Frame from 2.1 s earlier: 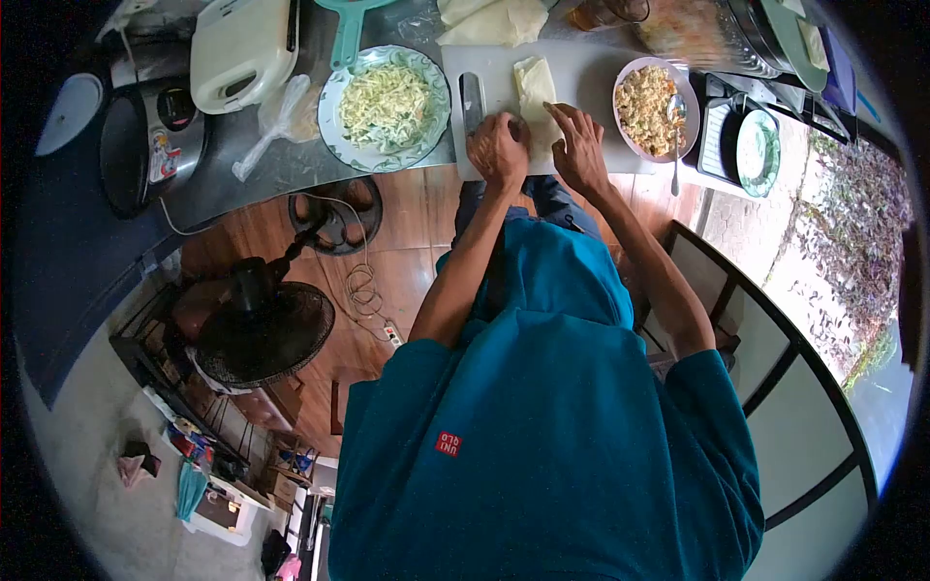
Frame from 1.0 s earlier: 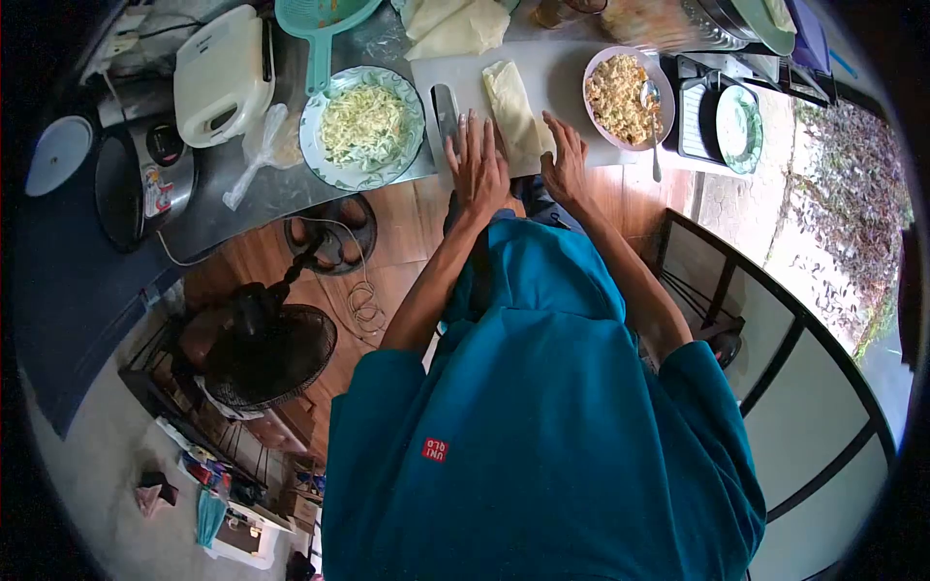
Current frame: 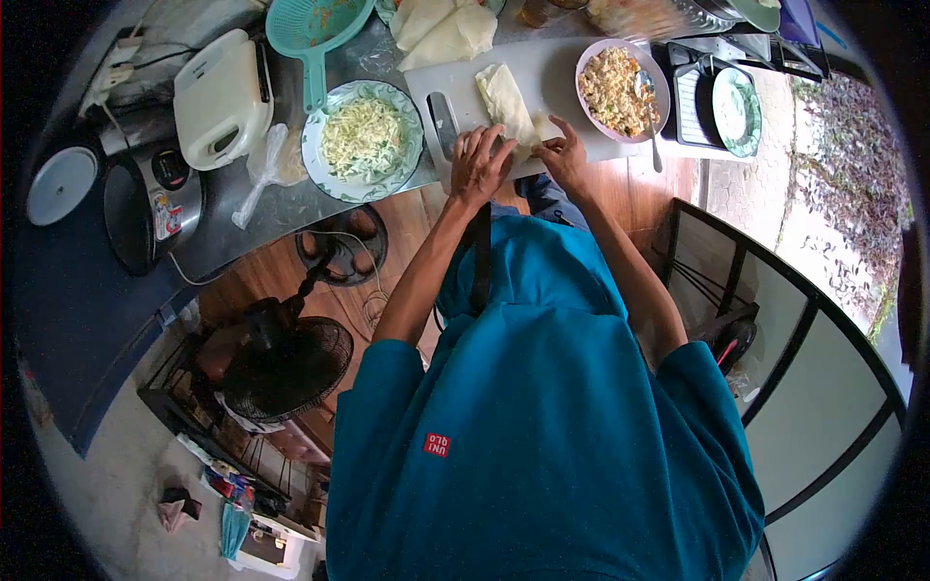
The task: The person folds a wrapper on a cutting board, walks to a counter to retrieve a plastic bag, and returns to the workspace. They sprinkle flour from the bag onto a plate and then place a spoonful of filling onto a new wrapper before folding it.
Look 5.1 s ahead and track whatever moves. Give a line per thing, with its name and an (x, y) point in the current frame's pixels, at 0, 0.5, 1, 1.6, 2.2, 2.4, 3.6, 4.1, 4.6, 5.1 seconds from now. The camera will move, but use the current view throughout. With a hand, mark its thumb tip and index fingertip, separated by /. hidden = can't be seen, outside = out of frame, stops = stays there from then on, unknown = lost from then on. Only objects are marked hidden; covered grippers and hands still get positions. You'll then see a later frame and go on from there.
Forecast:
right hand: (532, 148)/(548, 117) (546, 154)/(552, 117) (532, 159)/(522, 120) (533, 153)/(514, 115) (535, 150)/(520, 115) (535, 145)/(524, 111) (531, 137)/(515, 108) (665, 116)/(680, 101) (707, 109)/(719, 100) (703, 105)/(716, 96)

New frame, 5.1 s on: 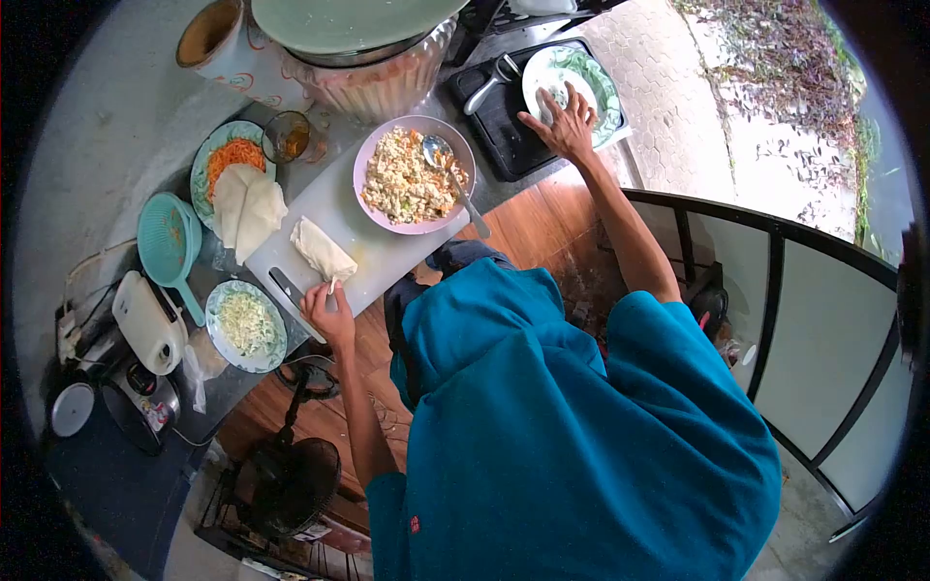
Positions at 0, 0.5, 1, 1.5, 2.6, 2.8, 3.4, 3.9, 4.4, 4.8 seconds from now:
left hand: (338, 283)/(331, 282) (337, 284)/(331, 283) (337, 283)/(331, 282) (337, 284)/(331, 282) (338, 291)/(332, 290) (339, 292)/(333, 289) (335, 287)/(330, 286) (327, 282)/(323, 285) (324, 282)/(316, 281) (368, 295)/(341, 273)
right hand: (520, 119)/(539, 93) (535, 115)/(556, 92) (539, 113)/(554, 89) (542, 116)/(550, 97) (355, 258)/(324, 269) (352, 260)/(326, 273) (353, 282)/(317, 256) (339, 269)/(321, 247) (338, 266)/(327, 241) (339, 263)/(326, 238)

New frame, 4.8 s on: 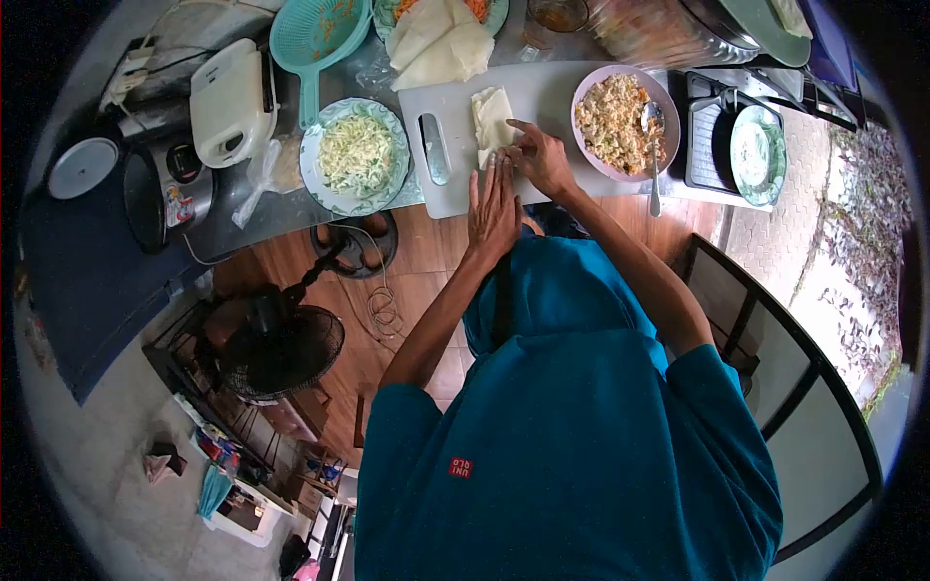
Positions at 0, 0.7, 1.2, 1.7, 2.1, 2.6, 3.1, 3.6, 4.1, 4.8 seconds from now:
right hand: (511, 151)/(511, 120) (719, 181)/(735, 167) (727, 174)/(739, 163) (730, 173)/(740, 161) (729, 153)/(742, 141) (729, 150)/(739, 138) (741, 169)/(738, 145) (745, 174)/(737, 145) (746, 178)/(738, 147) (757, 176)/(756, 147)

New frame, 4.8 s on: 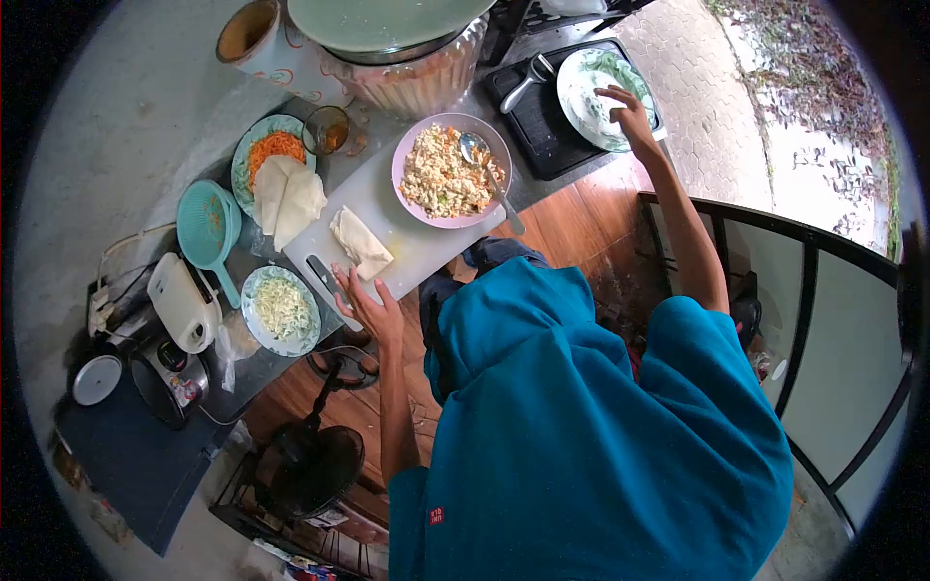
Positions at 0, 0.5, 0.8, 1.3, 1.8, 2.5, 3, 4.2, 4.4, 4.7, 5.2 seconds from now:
left hand: (376, 278)/(348, 265) (323, 244)/(312, 235) (331, 243)/(322, 238) (345, 249)/(332, 248) (344, 251)/(330, 247) (344, 245)/(320, 230) (350, 243)/(330, 222) (349, 264)/(348, 256) (348, 264)/(346, 257) (349, 264)/(346, 255) (341, 268)/(341, 251)
right hand: (613, 118)/(596, 91) (480, 187)/(456, 161) (379, 239)/(351, 233) (376, 245)/(352, 239) (379, 238)/(356, 232) (353, 222)/(333, 190) (354, 231)/(327, 204) (375, 251)/(342, 235) (374, 261)/(340, 238) stops

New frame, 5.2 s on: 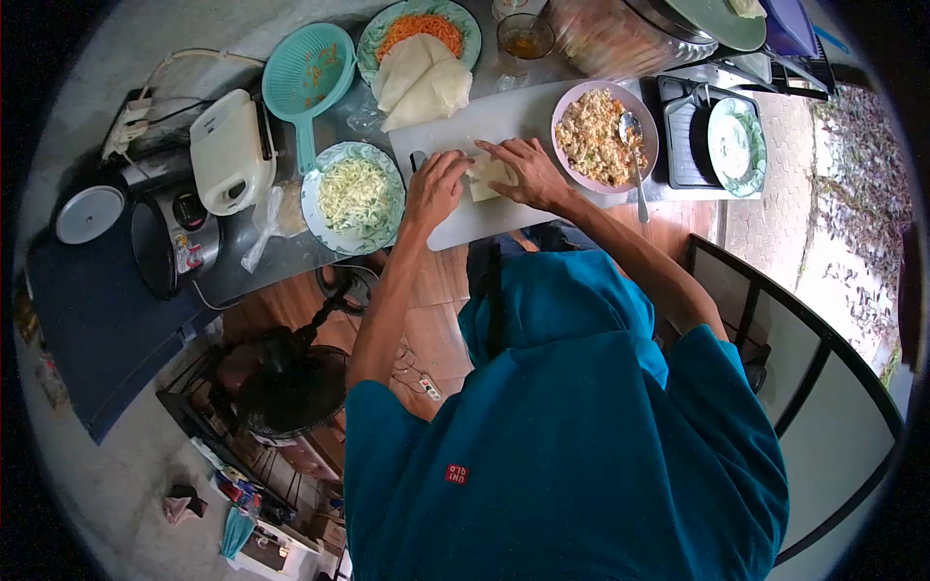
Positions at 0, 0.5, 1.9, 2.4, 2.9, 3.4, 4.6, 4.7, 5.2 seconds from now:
left hand: (457, 177)/(469, 159) (465, 166)/(474, 154) (462, 163)/(470, 145) (462, 163)/(472, 147) (462, 162)/(469, 148) (462, 162)/(470, 147) (460, 161)/(469, 147) (460, 161)/(469, 144) (474, 158)/(478, 148)
right hand: (498, 186)/(479, 141) (683, 165)/(695, 148) (723, 164)/(714, 138) (722, 172)/(713, 148) (702, 155)/(711, 144) (701, 154)/(711, 148) (702, 170)/(719, 158) (704, 167)/(722, 157) (735, 159)/(742, 152)

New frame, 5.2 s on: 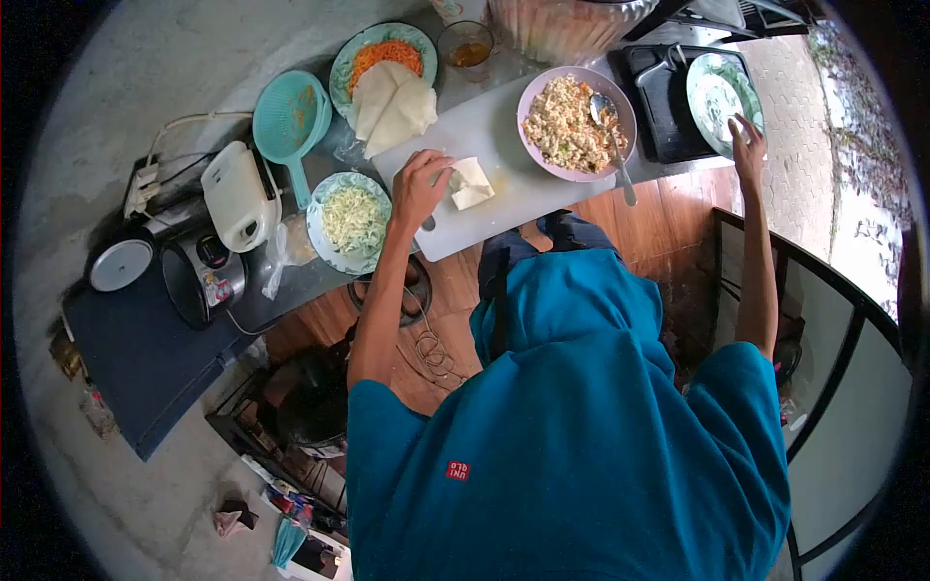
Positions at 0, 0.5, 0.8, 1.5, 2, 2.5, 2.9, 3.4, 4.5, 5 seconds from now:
left hand: (448, 171)/(449, 160) (438, 174)/(450, 155) (438, 173)/(447, 153) (450, 161)/(449, 153) (450, 164)/(450, 158) (457, 177)/(454, 171) (459, 176)/(455, 171) (454, 174)/(450, 169) (456, 184)/(455, 178) (466, 195)/(466, 189)
right hand: (727, 120)/(734, 111) (622, 143)/(607, 126) (500, 178)/(499, 138) (482, 193)/(474, 148) (476, 209)/(468, 179) (478, 213)/(469, 188) (483, 216)/(469, 187) (477, 216)/(469, 188) (483, 230)/(471, 206) (486, 229)/(471, 205)

